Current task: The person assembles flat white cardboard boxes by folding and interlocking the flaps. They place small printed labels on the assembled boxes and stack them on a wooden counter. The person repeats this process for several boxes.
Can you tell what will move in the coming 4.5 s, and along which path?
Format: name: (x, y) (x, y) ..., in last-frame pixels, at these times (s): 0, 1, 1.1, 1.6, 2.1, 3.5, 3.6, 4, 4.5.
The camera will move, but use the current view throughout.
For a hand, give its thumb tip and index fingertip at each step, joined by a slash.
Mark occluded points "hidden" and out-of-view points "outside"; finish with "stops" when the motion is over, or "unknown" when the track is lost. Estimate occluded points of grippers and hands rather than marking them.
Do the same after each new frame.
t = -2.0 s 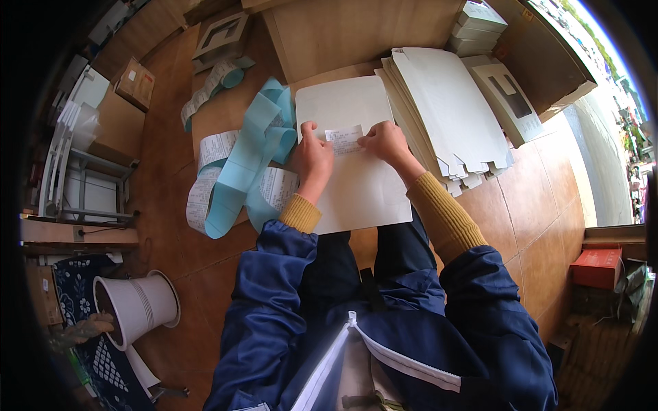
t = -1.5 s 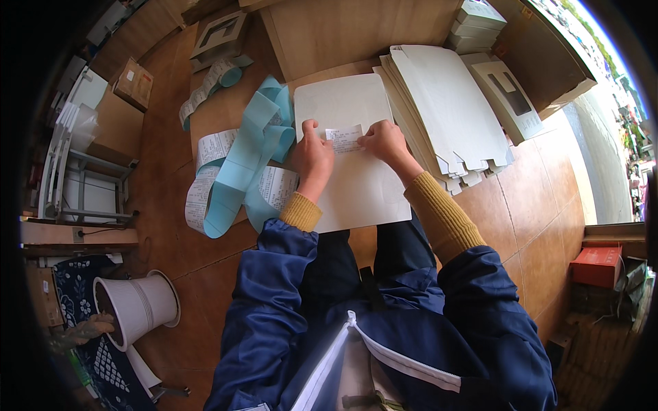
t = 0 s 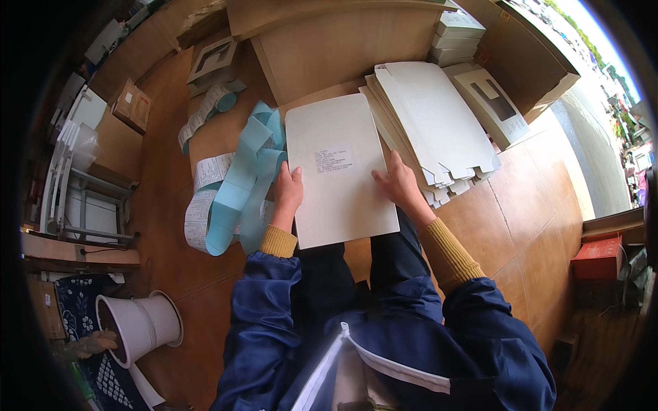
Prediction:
white cardboard window box: (338, 170) (502, 102) stops
white cardboard window box: (434, 118) (434, 118) (434, 118) (434, 118) (434, 118) (477, 85) (491, 85) (366, 145) (343, 95)
long blue-backed label strip: (236, 183) (236, 183) (236, 183) (218, 202) (215, 167) (247, 167) (247, 166) (205, 251) (205, 251)
left hand: (298, 168)/(283, 161) (223, 235)/(211, 228) (221, 243)/(209, 237) (260, 232)/(252, 231) (249, 176)/(213, 145) (277, 145)/(268, 129) (290, 133)/(274, 113) (293, 115)/(314, 108) (222, 158)/(238, 125)
right hand: (376, 170)/(386, 154) (495, 124)/(497, 113) (479, 118)/(480, 110) (295, 225)/(294, 214) (294, 73)/(281, 81) (531, 144)/(529, 125) (554, 146)/(550, 127) (463, 175)/(454, 162) (495, 154)/(488, 109)

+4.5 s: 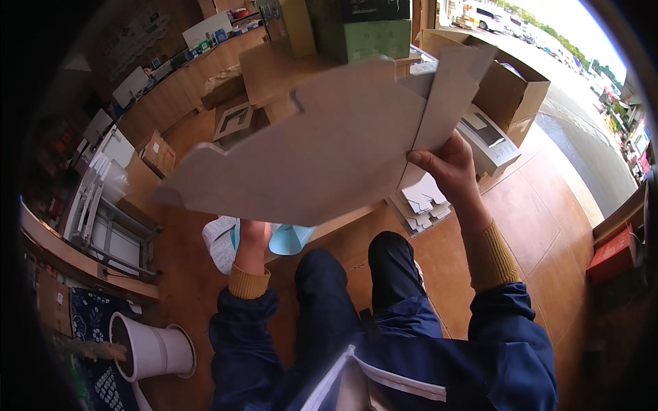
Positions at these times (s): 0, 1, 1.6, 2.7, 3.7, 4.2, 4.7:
white cardboard window box: (324, 144) (337, 178) (295, 184) (330, 211) (318, 243) (344, 235) (350, 229)
left hand: (246, 188)/(257, 170) (268, 162)/(272, 149) (243, 210)/(242, 182) (302, 258)/(286, 222) (258, 249)/(243, 226) (273, 247)/(283, 216) (315, 259)/(310, 240)
right hand: (414, 156)/(410, 130) (413, 136)/(402, 121) (342, 133)/(362, 84) (386, 133)/(386, 133) (399, 207)/(369, 177) (394, 215)/(386, 192) (395, 244)/(407, 207)

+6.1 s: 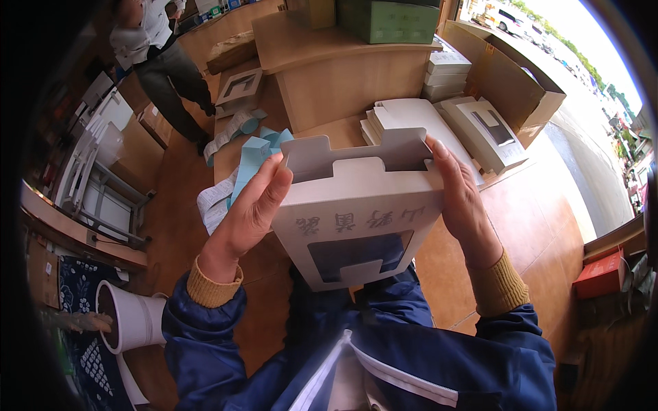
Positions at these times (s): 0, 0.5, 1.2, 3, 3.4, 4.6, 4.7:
white cardboard window box: (358, 216) (359, 229) (355, 245) (370, 112) (351, 199) (355, 228) (355, 228)
left hand: (281, 172)/(287, 156) (297, 163)/(311, 140) (317, 206)/(326, 194) (229, 132)/(224, 102) (314, 216)/(305, 206) (225, 148)/(221, 143) (224, 145)/(220, 138)
right hand: (438, 150)/(415, 135) (422, 161)/(406, 137) (400, 194)/(390, 181) (443, 121)/(434, 92) (382, 268)/(371, 254) (295, 218)/(291, 195) (292, 209)/(290, 183)

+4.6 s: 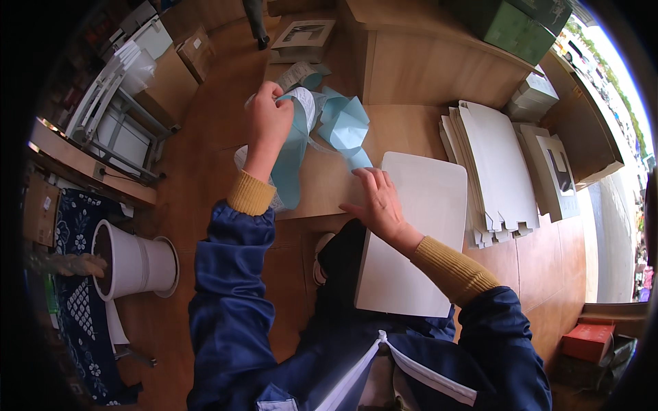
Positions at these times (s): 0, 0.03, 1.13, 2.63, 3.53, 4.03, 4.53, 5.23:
long blue-backed label strip: (306, 134) (305, 132) (315, 153) (325, 153) (324, 163) stops
small printed white label: hidden hidden (349, 122) (412, 163) (412, 226) (410, 229) stops
left hand: (284, 102)/(280, 94) (284, 98)/(280, 88) (336, 136)/(336, 126) (391, 151)/(399, 168) (401, 226)/(395, 206) (399, 229)/(392, 203) (400, 231)/(393, 204) (388, 231)/(368, 199)
right hand: (350, 208)/(354, 181) (350, 198)/(358, 168) (371, 125)/(392, 91) (418, 175)/(421, 167) (429, 232)/(431, 236) (426, 236)/(429, 239) (425, 237)/(429, 240) (428, 238)/(438, 235)

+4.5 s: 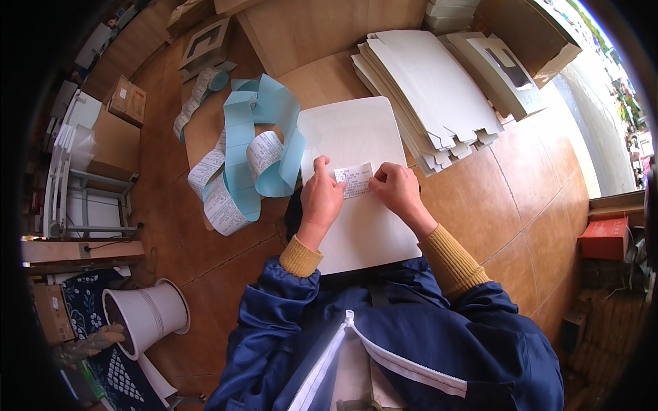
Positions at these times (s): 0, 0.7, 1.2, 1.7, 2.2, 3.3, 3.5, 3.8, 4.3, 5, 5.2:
white cardboard window box: (359, 186) (358, 187) (357, 185) (352, 165) (521, 54) (505, 55) stops
long blue-backed label strip: (245, 154) (245, 154) (245, 154) (245, 154) (245, 154) (245, 154) (256, 145) (260, 143) (284, 126) (286, 122) (267, 96)
left hand: (344, 185)/(327, 161) (332, 189)/(299, 166) (322, 191)/(307, 180) (307, 185)/(285, 160) (319, 152)/(303, 134) (255, 170)/(240, 162) (266, 141)/(249, 130) (266, 125)/(262, 118) (317, 137)/(286, 103) (253, 99)/(238, 89) (191, 74)/(190, 68)
right hand: (373, 181)/(379, 183) (377, 181)/(387, 174) (371, 150)/(358, 142) (419, 216)/(422, 186) (544, 129)/(556, 112) (386, 137)/(384, 126) (319, 191)/(311, 159) (337, 170)/(329, 165) (406, 36)/(387, 35) (327, 62)/(312, 59) (356, 56)/(341, 28)

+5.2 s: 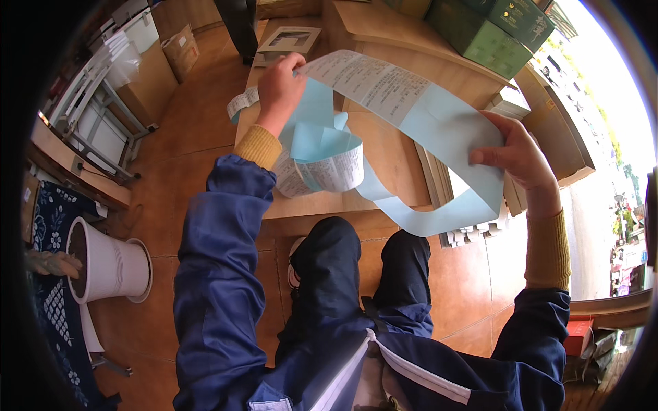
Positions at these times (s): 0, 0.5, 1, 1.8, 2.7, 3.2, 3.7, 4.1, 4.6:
white cardboard window box: (468, 176) (468, 176) (468, 176) (468, 176) (458, 241) (426, 183) (392, 221) (451, 135) (385, 209)
long blue-backed label strip: (370, 134) (296, 14) (299, 119) (284, 139) stops
left hand: (300, 69)/(302, 62) (124, 23)/(118, 19) (297, 203)/(277, 179) (352, 150)/(339, 126) (415, 281)/(445, 259) (367, 207)/(365, 180) (351, 194)/(351, 172) (466, 261)/(421, 141) (332, 211)/(337, 182)
right hand: (472, 153)/(460, 121) (439, 44)/(447, 49) outside (443, 203)/(469, 192) (546, 239)/(537, 213) (557, 203)/(528, 195) (484, 196)/(480, 186) (435, 241)/(460, 199) (478, 145)/(477, 140)

